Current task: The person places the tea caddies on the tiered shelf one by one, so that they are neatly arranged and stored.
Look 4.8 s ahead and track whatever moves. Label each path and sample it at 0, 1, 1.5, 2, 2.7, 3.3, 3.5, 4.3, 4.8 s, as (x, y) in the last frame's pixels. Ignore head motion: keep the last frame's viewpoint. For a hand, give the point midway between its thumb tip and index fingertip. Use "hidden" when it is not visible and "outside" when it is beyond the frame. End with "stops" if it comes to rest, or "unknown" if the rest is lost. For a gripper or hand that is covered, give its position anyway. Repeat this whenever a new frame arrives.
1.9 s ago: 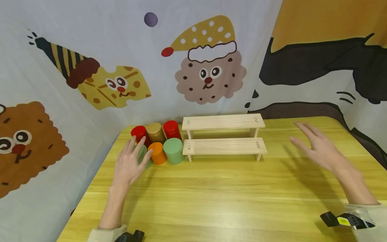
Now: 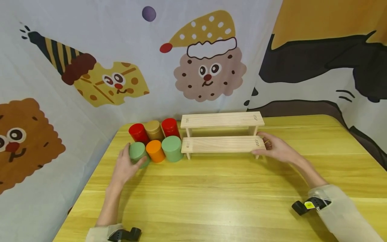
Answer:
green tea caddy: (140, 155) (131, 149) (141, 143) (162, 140) (183, 136) (195, 134) (200, 135) (221, 136) (234, 136)
left hand: (137, 151) (130, 145) (140, 138) (162, 137) (184, 131) (196, 130) (202, 131) (223, 131) (236, 131)

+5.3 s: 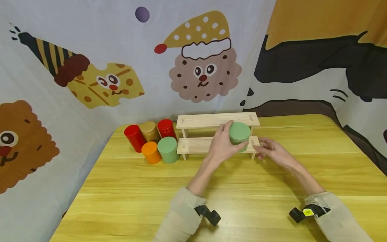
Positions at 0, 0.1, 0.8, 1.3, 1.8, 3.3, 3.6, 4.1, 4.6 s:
left hand: (242, 132) (243, 132) (245, 131) (238, 131) (221, 132) (174, 141) (164, 144) (153, 145) (151, 149)

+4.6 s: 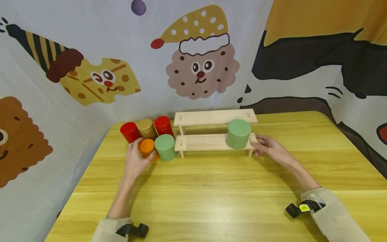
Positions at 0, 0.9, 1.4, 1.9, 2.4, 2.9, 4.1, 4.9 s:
orange tea caddy: (148, 149) (144, 144) (142, 141) (145, 138) (160, 136) (179, 134) (208, 138) (216, 135)
left hand: (148, 146) (144, 140) (142, 137) (146, 134) (161, 132) (181, 130) (211, 134) (219, 131)

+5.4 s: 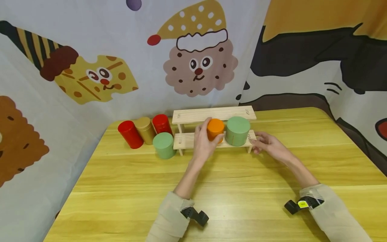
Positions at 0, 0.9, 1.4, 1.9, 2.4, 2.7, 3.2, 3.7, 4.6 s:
green tea caddy: (164, 145) (164, 145) (164, 145) (164, 145) (164, 145) (164, 145) (165, 145) (164, 145) (166, 135)
left hand: (218, 126) (208, 121) (194, 125) (180, 130) (166, 137) (163, 140) (164, 141) (163, 140) (166, 129)

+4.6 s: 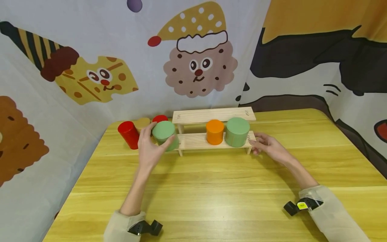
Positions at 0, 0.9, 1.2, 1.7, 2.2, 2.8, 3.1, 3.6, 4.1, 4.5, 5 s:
green tea caddy: (166, 136) (186, 133) (190, 132) (193, 133) stops
left hand: (166, 130) (187, 126) (191, 125) (195, 129) (194, 128) (183, 124) (175, 124) (150, 125) (133, 126) (126, 129) (124, 131)

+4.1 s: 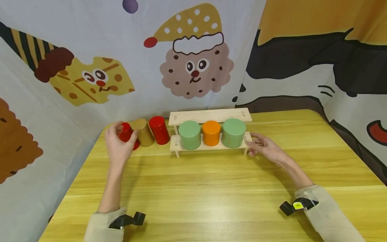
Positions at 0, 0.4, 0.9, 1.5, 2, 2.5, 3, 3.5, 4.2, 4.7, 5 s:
tall red tea caddy: (127, 135) (127, 135) (126, 136) (127, 136) (124, 134) (121, 129) (122, 124) (135, 118) (154, 114) (167, 108) (175, 104)
left hand: (129, 128) (122, 131) (120, 132) (123, 130) (120, 128) (118, 122) (119, 116) (132, 110) (150, 107) (162, 101) (171, 96)

